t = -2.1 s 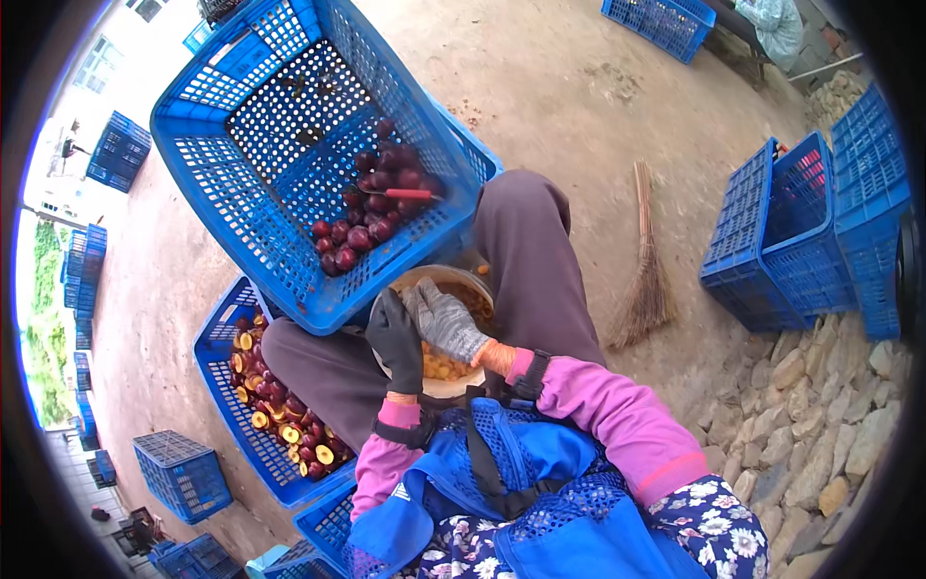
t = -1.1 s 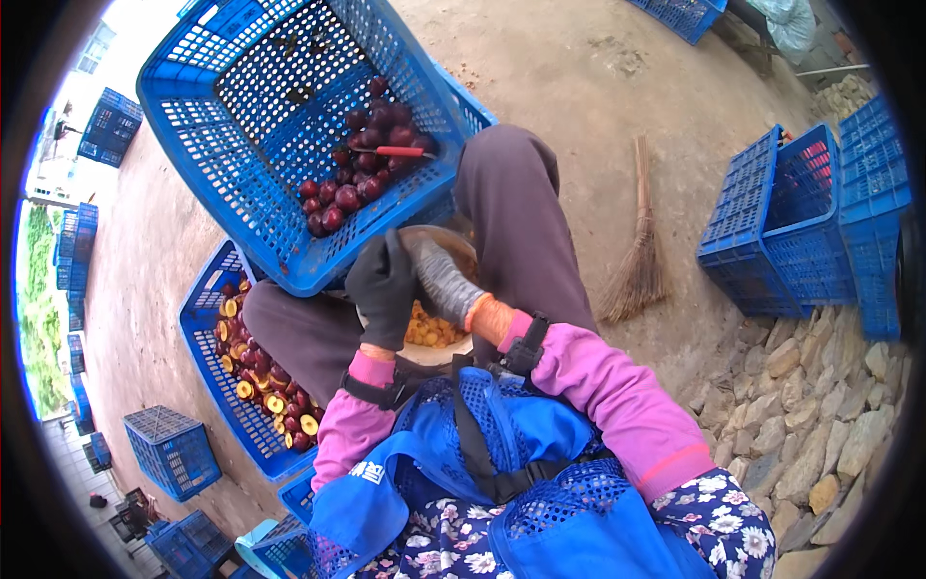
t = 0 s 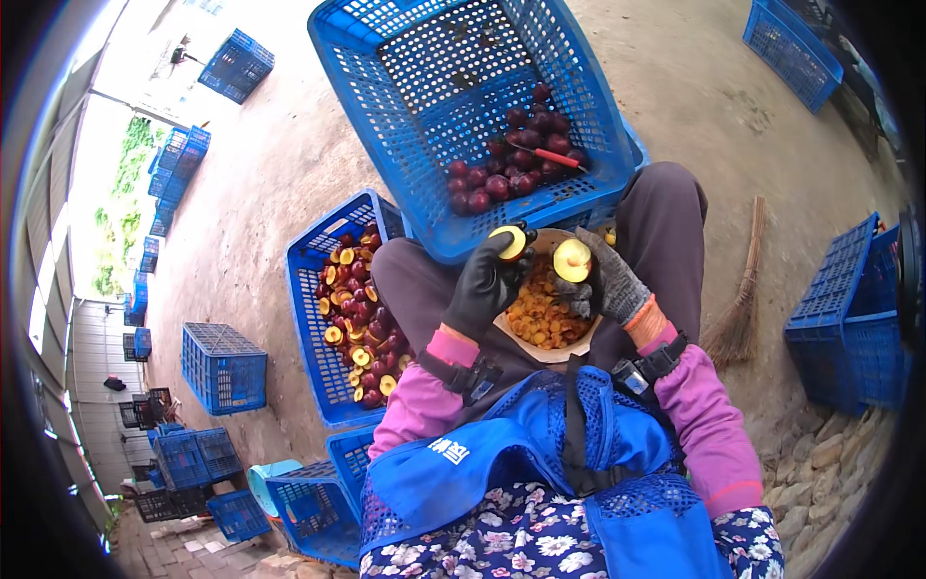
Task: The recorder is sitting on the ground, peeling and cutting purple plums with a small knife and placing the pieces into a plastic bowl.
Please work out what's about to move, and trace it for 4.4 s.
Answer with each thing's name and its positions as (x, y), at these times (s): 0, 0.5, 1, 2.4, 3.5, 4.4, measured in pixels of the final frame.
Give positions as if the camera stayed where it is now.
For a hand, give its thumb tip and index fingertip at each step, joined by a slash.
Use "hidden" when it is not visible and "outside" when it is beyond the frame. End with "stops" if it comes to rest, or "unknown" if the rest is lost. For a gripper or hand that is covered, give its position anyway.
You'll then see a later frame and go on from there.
purple plum: (573, 261) (550, 265) (549, 264) (375, 469) hidden hidden
plum half: (506, 242) (491, 251) (489, 274) hidden hidden hidden
left hand: (500, 242)/(516, 233) (492, 252)/(502, 233) (479, 269)/(496, 253) (361, 446)/(356, 434) (623, 370)/(632, 347) (599, 336)/(603, 340)
right hand: (581, 238)/(559, 252) (563, 244)/(550, 266) (561, 247)/(544, 258) (459, 304)/(457, 305) (507, 377)/(505, 367) (495, 426)/(494, 418)

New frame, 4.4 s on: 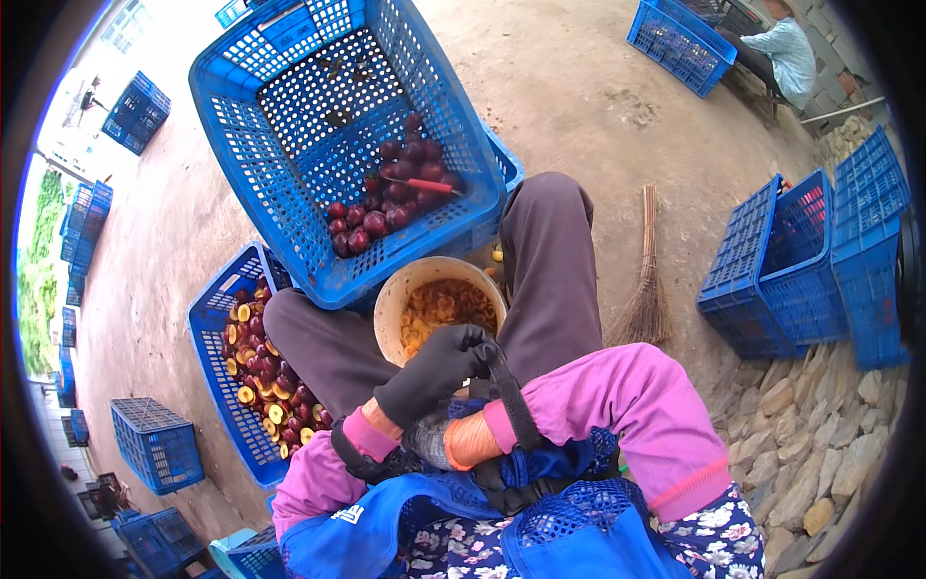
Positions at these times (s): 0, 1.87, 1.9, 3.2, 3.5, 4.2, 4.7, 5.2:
left hand: (493, 354)/(497, 357) (530, 323)/(532, 324) (529, 321)/(531, 322) (527, 336)/(537, 330) (524, 354)/(533, 349) (510, 367)/(533, 358) (348, 237)/(355, 221) (349, 208)/(352, 197)
right hand: (420, 459)/(417, 451) (397, 347)/(397, 339) (398, 348)/(398, 339) (446, 375)/(449, 371) (453, 376)/(455, 373) (458, 374)/(459, 369) (455, 208)/(458, 205) (415, 197)/(416, 193)

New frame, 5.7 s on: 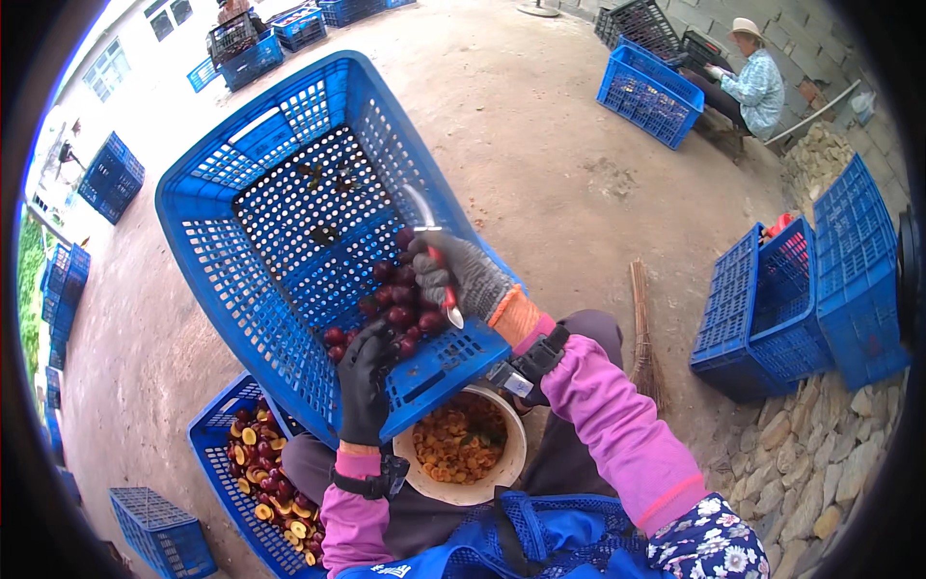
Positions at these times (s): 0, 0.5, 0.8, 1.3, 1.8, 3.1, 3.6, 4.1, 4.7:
small red-handled knife: (435, 256) (569, 233) (540, 257) (519, 259) (450, 433) (475, 424) (450, 448) (456, 445) (445, 438)
purple plum: hidden hidden hidden (364, 279) (411, 458) (452, 447) (419, 458) (437, 455) (425, 449)
left hand: (377, 343)/(386, 327) (357, 294)/(354, 280) (397, 275)/(390, 274) (367, 286)/(370, 276) (375, 453)/(415, 439) (464, 445)/(437, 419) (389, 456)/(416, 437) (411, 447)/(428, 437) (442, 451)/(417, 435)
right hand: (425, 235)/(422, 247) (564, 236)/(546, 246) (534, 257)/(528, 271) (531, 247)/(514, 266) (473, 460)/(459, 448) (485, 437)/(486, 451) (465, 472)/(458, 460) (467, 468)/(458, 450) (457, 461)/(445, 444)

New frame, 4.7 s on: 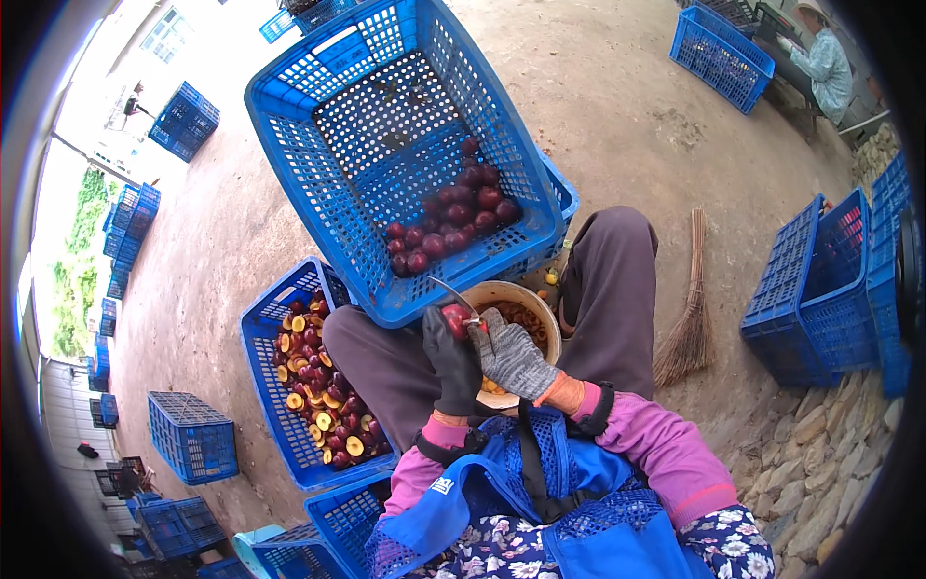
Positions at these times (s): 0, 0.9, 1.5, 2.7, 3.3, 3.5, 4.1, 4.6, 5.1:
small red-handled knife: (477, 318) (467, 301) (477, 299) (494, 317) (493, 302) (493, 314) (484, 306) (484, 297) (503, 297)
purple plum: (454, 320) (444, 300) (457, 296) (474, 304) (472, 284) (473, 297) (458, 282) (462, 274) (482, 267)
left hand: (469, 324)/(450, 306) (447, 298)/(444, 282) (473, 287)/(459, 261) (450, 294)/(474, 279) (457, 277)/(470, 260) (476, 298)/(471, 273) (452, 283)/(440, 256) (461, 265)/(445, 245) (490, 261)/(478, 244)
right hand: (484, 344)/(475, 323) (475, 332)/(475, 305) (491, 331)/(473, 310) (499, 339)/(503, 322) (488, 325)/(496, 305) (498, 325)/(506, 312) (494, 325)/(499, 307) (486, 319)/(491, 297) (502, 320)/(499, 296)

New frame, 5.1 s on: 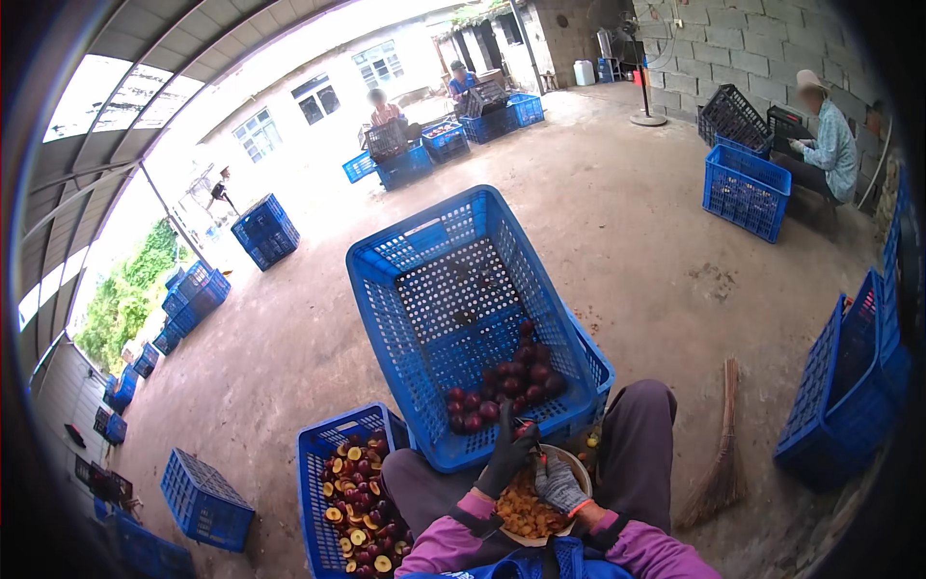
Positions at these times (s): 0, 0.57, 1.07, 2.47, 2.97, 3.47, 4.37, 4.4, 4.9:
small red-handled knife: (540, 456) (533, 459) (536, 468) (520, 400) stops
purple plum: (524, 431) (520, 446) (503, 451) (505, 461) (511, 460) (507, 463) (516, 476) (517, 476) (528, 471)
plum half: hidden hidden hidden hidden hidden hidden (506, 470) (499, 471) (372, 499)
left hand: (531, 427)/(523, 413) (530, 448)/(506, 415) (508, 461)/(508, 410) (508, 457)/(505, 449) (509, 459)/(510, 465) (495, 454)/(505, 460) (504, 458)/(505, 460) (497, 456)/(498, 456) (370, 486)/(379, 486)
right hand: (538, 475)/(537, 455) (536, 478)/(535, 463) (543, 475)/(530, 470) (517, 462)/(513, 444) (517, 456)/(515, 453) (515, 475)/(512, 457) (515, 492)/(516, 469) (514, 492)/(515, 465) (537, 456)/(525, 469)

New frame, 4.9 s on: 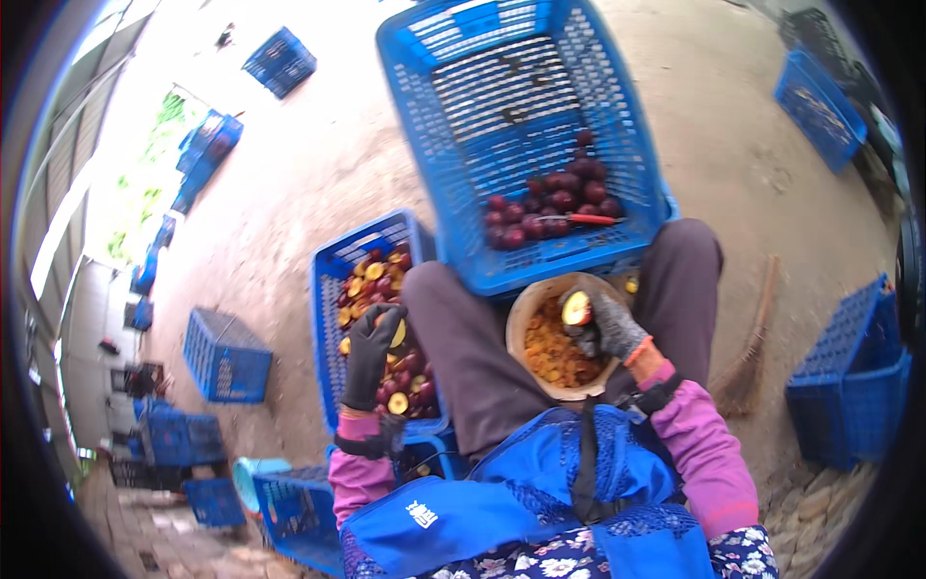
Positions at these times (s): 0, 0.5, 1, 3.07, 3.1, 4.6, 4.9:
small red-handled knife: (582, 219) (582, 219) (571, 218) (555, 306) (555, 305) (547, 298) (553, 290)
purple plum: (576, 308) (415, 404) hidden hidden hidden hidden hidden
purple plum: hidden hidden hidden (526, 311) (528, 313) (534, 293) (538, 286)
left hand: (394, 314)/(404, 314) (432, 402)/(431, 376) (506, 229)/(511, 224) (532, 316)/(526, 291) (540, 321)/(525, 290) (534, 286)/(537, 279) (550, 280)/(542, 270)
right hand: (589, 292)/(572, 305) (499, 348)/(497, 340) (577, 223)/(578, 219) (560, 331)/(560, 314) (558, 332)/(557, 314) (544, 320)/(552, 309) (555, 324)/(549, 294)

